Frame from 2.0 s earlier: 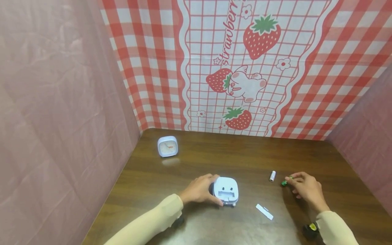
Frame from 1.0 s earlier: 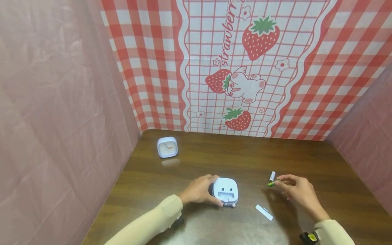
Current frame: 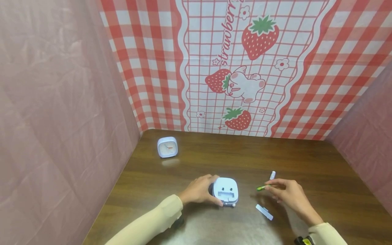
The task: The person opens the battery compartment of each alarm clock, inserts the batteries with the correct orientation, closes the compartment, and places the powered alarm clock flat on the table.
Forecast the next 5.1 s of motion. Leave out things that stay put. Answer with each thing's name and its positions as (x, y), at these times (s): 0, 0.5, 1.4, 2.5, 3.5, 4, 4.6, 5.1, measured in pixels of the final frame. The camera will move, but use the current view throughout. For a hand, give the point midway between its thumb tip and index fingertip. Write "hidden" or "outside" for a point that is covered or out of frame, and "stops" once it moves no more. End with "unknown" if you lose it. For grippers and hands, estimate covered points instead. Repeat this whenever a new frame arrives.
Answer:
green battery: (263, 188) (259, 189) (250, 192) (239, 193) (226, 196) stops
right hand: (267, 184) (263, 186) (256, 189) (244, 191) (233, 195) (235, 194) (237, 194) (233, 196)

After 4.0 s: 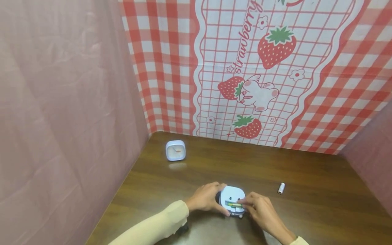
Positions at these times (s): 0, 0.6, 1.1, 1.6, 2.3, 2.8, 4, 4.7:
right hand: (244, 203) (245, 203) (241, 205) (240, 206) (247, 205) (257, 209) (273, 224) (277, 221)

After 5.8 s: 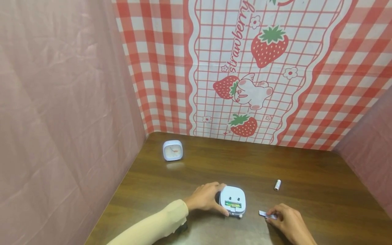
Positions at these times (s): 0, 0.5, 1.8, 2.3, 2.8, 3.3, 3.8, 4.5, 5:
white battery cover: (267, 215) (265, 213) (238, 205) (233, 204) (231, 203) stops
right hand: (270, 216) (270, 214) (244, 208) (239, 207) stops

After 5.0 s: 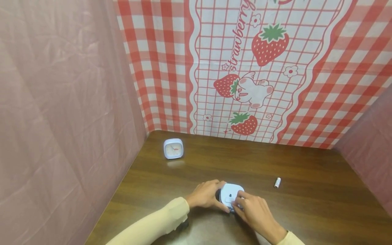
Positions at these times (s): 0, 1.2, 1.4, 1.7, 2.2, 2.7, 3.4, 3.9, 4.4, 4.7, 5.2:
light blue alarm clock: (231, 196) (231, 195) (233, 193) (235, 191) (233, 192) (228, 195) (225, 193) (226, 190) (226, 192) (227, 191) (234, 177)
left hand: (232, 196) (231, 195) (232, 192) (235, 188) (227, 190) (227, 189) (226, 190) (224, 192) (221, 196) (220, 197) (229, 183)
right hand: (236, 205) (237, 192) (239, 187) (241, 183) (240, 186) (237, 194) (236, 193) (240, 192) (240, 193) (240, 192) (248, 177)

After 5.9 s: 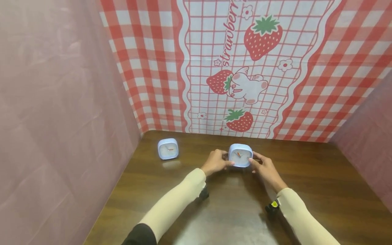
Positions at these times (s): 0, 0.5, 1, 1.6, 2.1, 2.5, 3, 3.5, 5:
light blue alarm clock: (240, 155) (243, 151) (244, 149) stops
left hand: (236, 159) (239, 154) (240, 150) (239, 150) (239, 151) (233, 156) (227, 169) (222, 179) (205, 190)
right hand: (252, 154) (256, 149) (256, 148) (255, 146) (255, 148) (261, 153) (256, 166) (247, 176) (229, 192)

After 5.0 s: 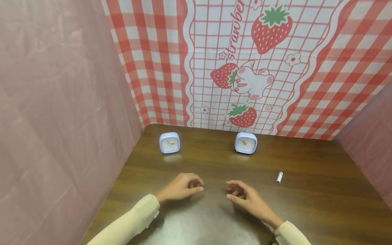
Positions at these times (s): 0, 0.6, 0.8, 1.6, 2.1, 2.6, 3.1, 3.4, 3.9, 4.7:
light blue alarm clock: (170, 143) (170, 143) (170, 143) (170, 143) (170, 143) (170, 143) (170, 145) (169, 145) (178, 148) (200, 161)
left hand: (207, 187) (184, 163) (174, 156) (158, 146) (164, 142) (166, 139) (165, 140) (166, 141) (175, 143) (196, 156)
right hand: (231, 188) (224, 181) (217, 176) (202, 159) (192, 150) (183, 147) (181, 147) (181, 146) (190, 150) (211, 163)

